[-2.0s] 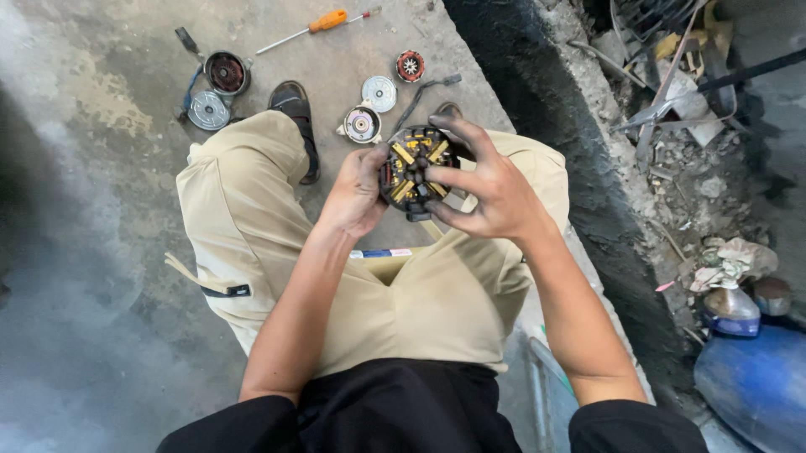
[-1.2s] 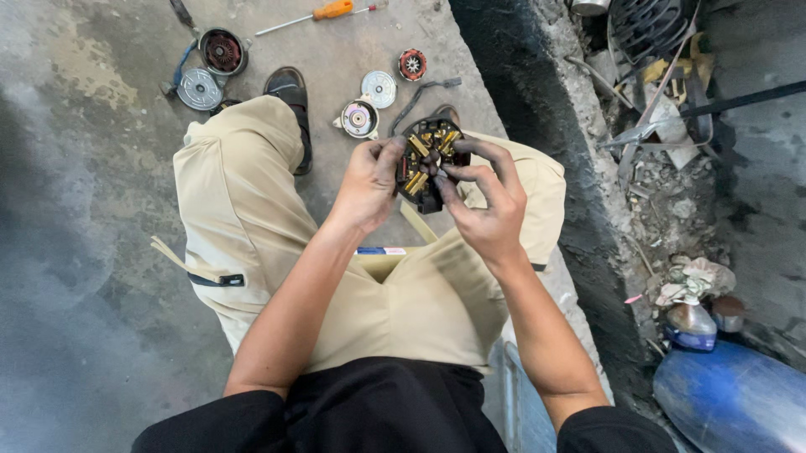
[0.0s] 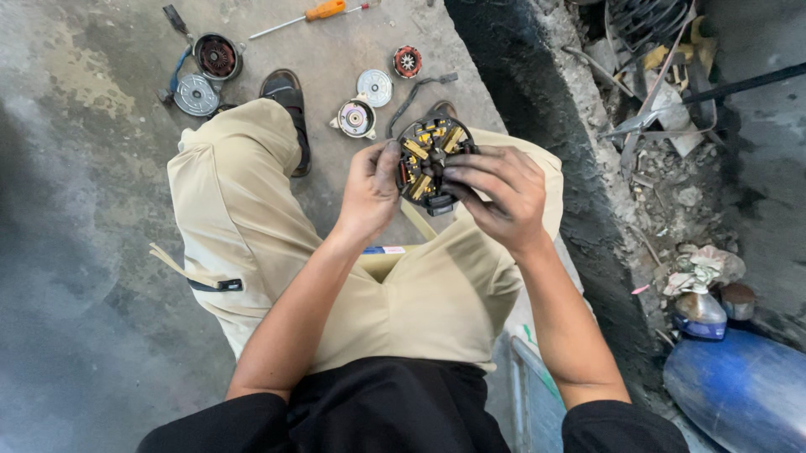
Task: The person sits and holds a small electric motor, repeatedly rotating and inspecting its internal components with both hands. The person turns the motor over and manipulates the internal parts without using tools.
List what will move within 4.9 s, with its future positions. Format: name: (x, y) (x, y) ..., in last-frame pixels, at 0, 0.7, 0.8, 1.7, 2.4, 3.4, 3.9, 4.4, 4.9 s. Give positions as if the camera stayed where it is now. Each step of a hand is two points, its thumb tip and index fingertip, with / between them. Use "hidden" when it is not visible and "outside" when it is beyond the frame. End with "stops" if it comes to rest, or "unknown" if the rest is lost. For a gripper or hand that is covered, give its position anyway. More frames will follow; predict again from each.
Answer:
round black motor brush assembly with brass holders: (433, 162) (435, 163) (432, 164) (415, 175) (420, 169) (423, 146) (419, 144) (417, 153) (413, 154)
left hand: (398, 148)/(415, 158) (413, 149)/(422, 149) (411, 150)/(418, 152) (378, 157)/(402, 159) (381, 147)/(407, 152) (408, 139)/(412, 143) (403, 135)/(409, 137) (394, 138)/(402, 139) (389, 133)/(402, 134)
right hand: (445, 187)/(453, 171) (447, 170)/(463, 131) (448, 169)/(461, 125) (435, 176)/(434, 153) (439, 165)/(444, 140) (442, 150)/(446, 135) (437, 151)/(441, 131) (432, 159)/(441, 105) (430, 156)/(436, 110)

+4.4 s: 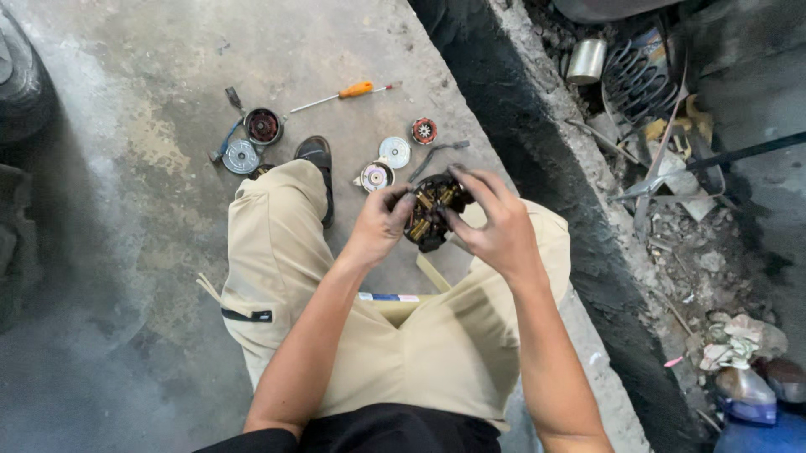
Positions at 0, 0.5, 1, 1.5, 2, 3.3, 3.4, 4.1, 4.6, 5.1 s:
right hand: (447, 215)/(454, 169) (445, 213)/(450, 173) (451, 211)/(455, 174) (451, 208)/(456, 193) (459, 200)/(463, 184) (442, 200)/(448, 192) (445, 198)/(451, 193) (440, 200)/(449, 195) (437, 197)/(450, 200) (439, 197)/(447, 192)

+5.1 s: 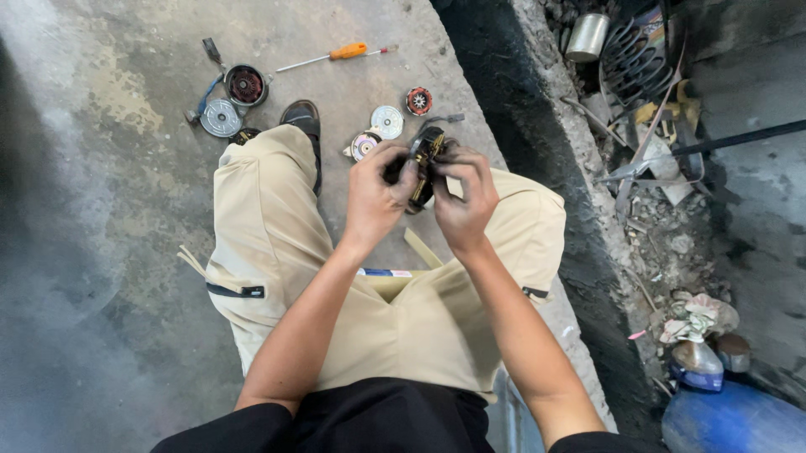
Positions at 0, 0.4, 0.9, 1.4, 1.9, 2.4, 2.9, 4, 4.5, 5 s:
round black motor brush assembly with brass holders: (424, 169) (418, 171) (418, 170) (422, 169) (429, 175) (432, 175) (430, 179) (431, 179) (438, 180) (439, 180)
left hand: (412, 164)/(408, 156) (402, 158)/(410, 156) (396, 155)/(403, 161) (383, 148)/(399, 151) (398, 155)/(414, 166) (413, 162)/(420, 166) (407, 160)/(415, 172) (407, 157)/(419, 172) (416, 160)/(428, 174) (418, 161)/(427, 171)
right hand: (435, 169)/(444, 164) (439, 166)/(448, 135) (439, 163)/(445, 141) (459, 193)/(440, 171) (466, 199)/(446, 178) (450, 174)/(462, 133) (449, 178)/(456, 138) (455, 197)/(456, 180) (450, 197)/(461, 191) (455, 192)/(459, 184)

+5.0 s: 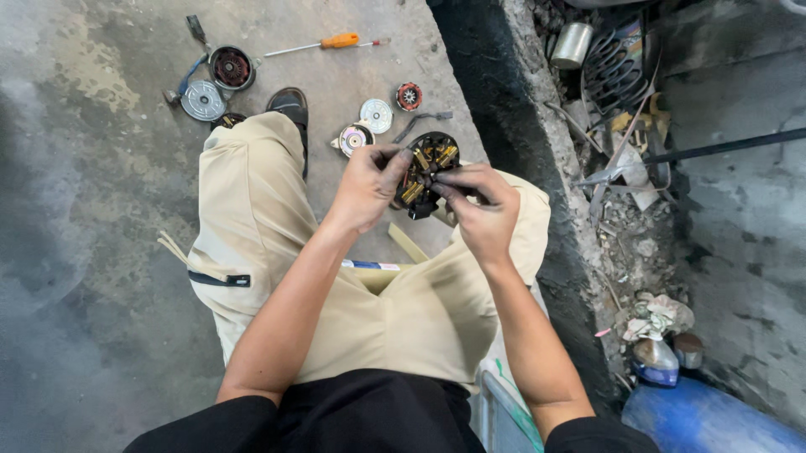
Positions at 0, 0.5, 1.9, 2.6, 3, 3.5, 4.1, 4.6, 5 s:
round black motor brush assembly with brass holders: (428, 174) (427, 174) (433, 182) stops
left hand: (409, 154)/(416, 165) (398, 141)/(413, 158) (410, 153)/(422, 166) (415, 158)/(428, 170) (418, 157)/(429, 170) stops
right hand: (444, 187)/(449, 178) (452, 185)/(450, 173) (447, 200)/(456, 186) (446, 196)/(456, 184) (457, 198)/(452, 182) (458, 197)/(455, 178) (451, 199)/(453, 180) (452, 201)/(449, 185) (459, 193)/(453, 180)

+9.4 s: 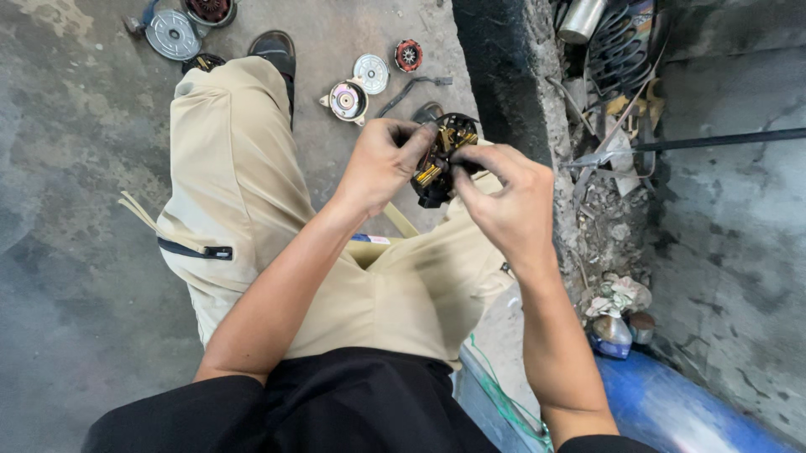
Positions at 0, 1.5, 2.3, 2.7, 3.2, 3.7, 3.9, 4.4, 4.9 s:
right hand: (460, 169)/(460, 152) (472, 189)/(472, 167) (468, 207)/(464, 164) (466, 202)/(464, 166) (466, 172)/(469, 156) (471, 171)/(474, 153) (470, 171)/(472, 153) (471, 177)/(473, 159) (466, 182)/(469, 159)

